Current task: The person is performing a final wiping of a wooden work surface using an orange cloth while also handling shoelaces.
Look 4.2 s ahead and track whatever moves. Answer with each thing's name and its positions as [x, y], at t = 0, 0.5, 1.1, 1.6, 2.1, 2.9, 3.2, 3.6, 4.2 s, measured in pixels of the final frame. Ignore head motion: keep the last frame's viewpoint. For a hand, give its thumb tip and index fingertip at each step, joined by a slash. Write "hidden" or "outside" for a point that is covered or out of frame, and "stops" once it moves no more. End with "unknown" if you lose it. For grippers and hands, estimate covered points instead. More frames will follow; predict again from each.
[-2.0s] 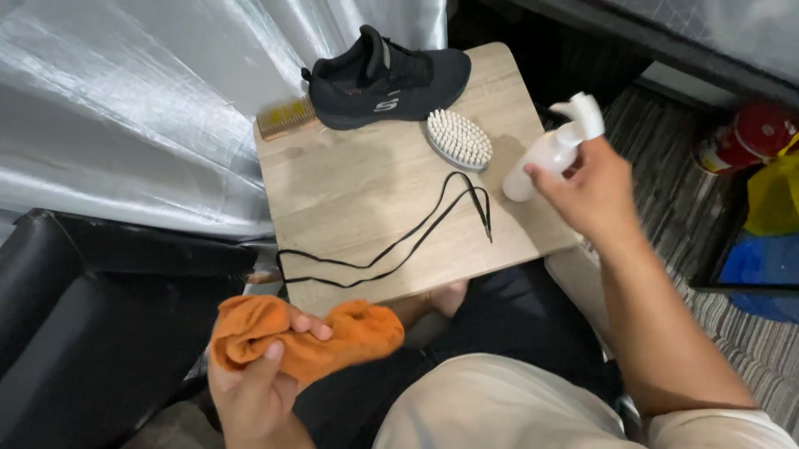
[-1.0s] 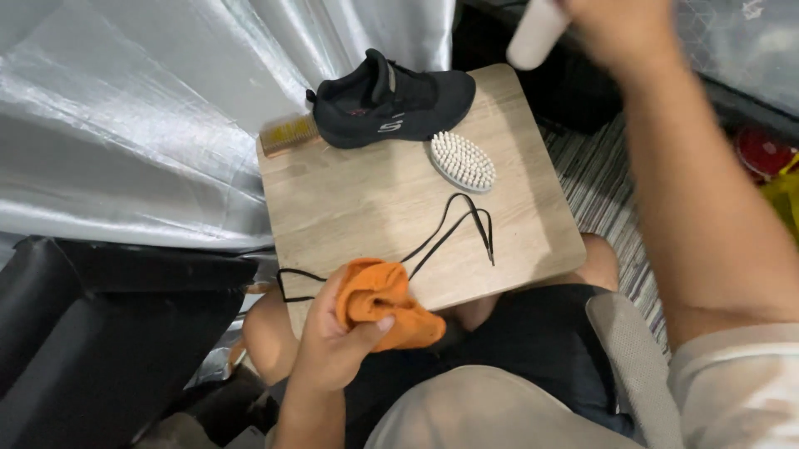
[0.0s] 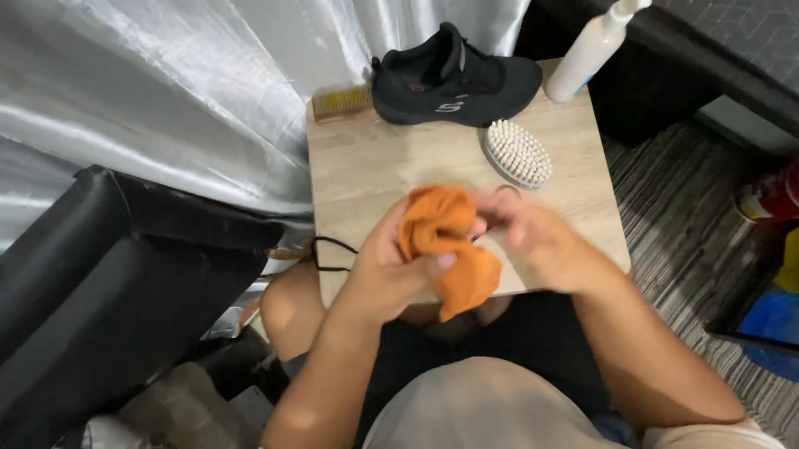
orange cloth: [449, 247] [468, 253] [439, 242] [459, 269] [431, 260] [386, 291] [408, 293] [360, 161] [359, 152]
left hand: [463, 263]/[450, 198] [466, 245]/[465, 249] [435, 234]/[435, 227] [443, 263]/[426, 214] [425, 256]/[390, 202] [410, 292]/[400, 265] [399, 265]/[392, 252] [321, 156]/[320, 158] [374, 171]/[350, 140]
right hand: [510, 230]/[452, 207] [495, 221]/[490, 228] [473, 246]/[484, 217] [475, 232]/[477, 224] [442, 243]/[442, 237] [426, 279]/[402, 281] [441, 307]/[410, 274] [411, 131]/[412, 123] [410, 226]/[404, 193]

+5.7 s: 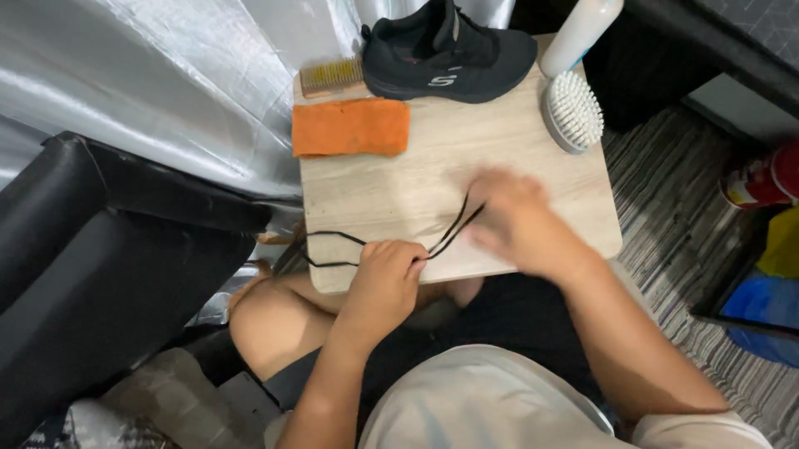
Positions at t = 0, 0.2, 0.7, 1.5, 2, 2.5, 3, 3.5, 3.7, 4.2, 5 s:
orange cloth: [351, 127] [351, 127] [361, 136] [492, 150] [336, 268] [382, 221] [613, 178] [599, 202] [522, 189] [531, 148] [298, 301]
black shoelace: [432, 251] [380, 308] [254, 411] [277, 395] [276, 423] [294, 406] [312, 387] [288, 405] [276, 406] [253, 405] [231, 428]
left hand: [425, 261]/[426, 262] [329, 324]/[338, 313] [167, 412]/[179, 415] [220, 377]/[231, 384] [195, 437]/[201, 433] [202, 421]/[213, 420] [251, 375]/[254, 377] [231, 399]/[238, 397] [237, 393]/[239, 395] [211, 387]/[215, 392] [191, 418]/[196, 418]
right hand: [468, 234]/[466, 194] [440, 190]/[434, 168] [381, 153]/[358, 140] [492, 183]/[483, 148] [334, 288]/[321, 275] [387, 239]/[362, 224] [618, 226]/[612, 198] [620, 220]/[623, 191] [535, 221]/[535, 174] [525, 170]/[526, 129] [280, 338]/[256, 324]

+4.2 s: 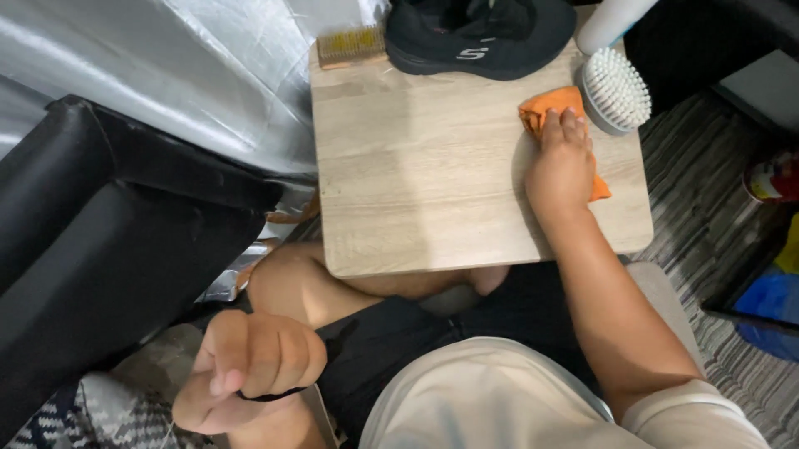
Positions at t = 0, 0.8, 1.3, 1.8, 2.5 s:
orange cloth: [561, 131] [312, 284] [533, 163] [353, 125] [339, 111]
black shoelace: [272, 395] [243, 422] [349, 301] [324, 391] [386, 268]
left hand: [231, 379]/[236, 384] [211, 411]/[215, 411] [339, 352]/[331, 326] [348, 409]/[350, 390] [372, 276]/[371, 255]
right hand: [551, 154]/[555, 110] [291, 321]/[267, 306] [522, 187]/[503, 167] [367, 139]/[330, 127] [411, 299]/[371, 266]

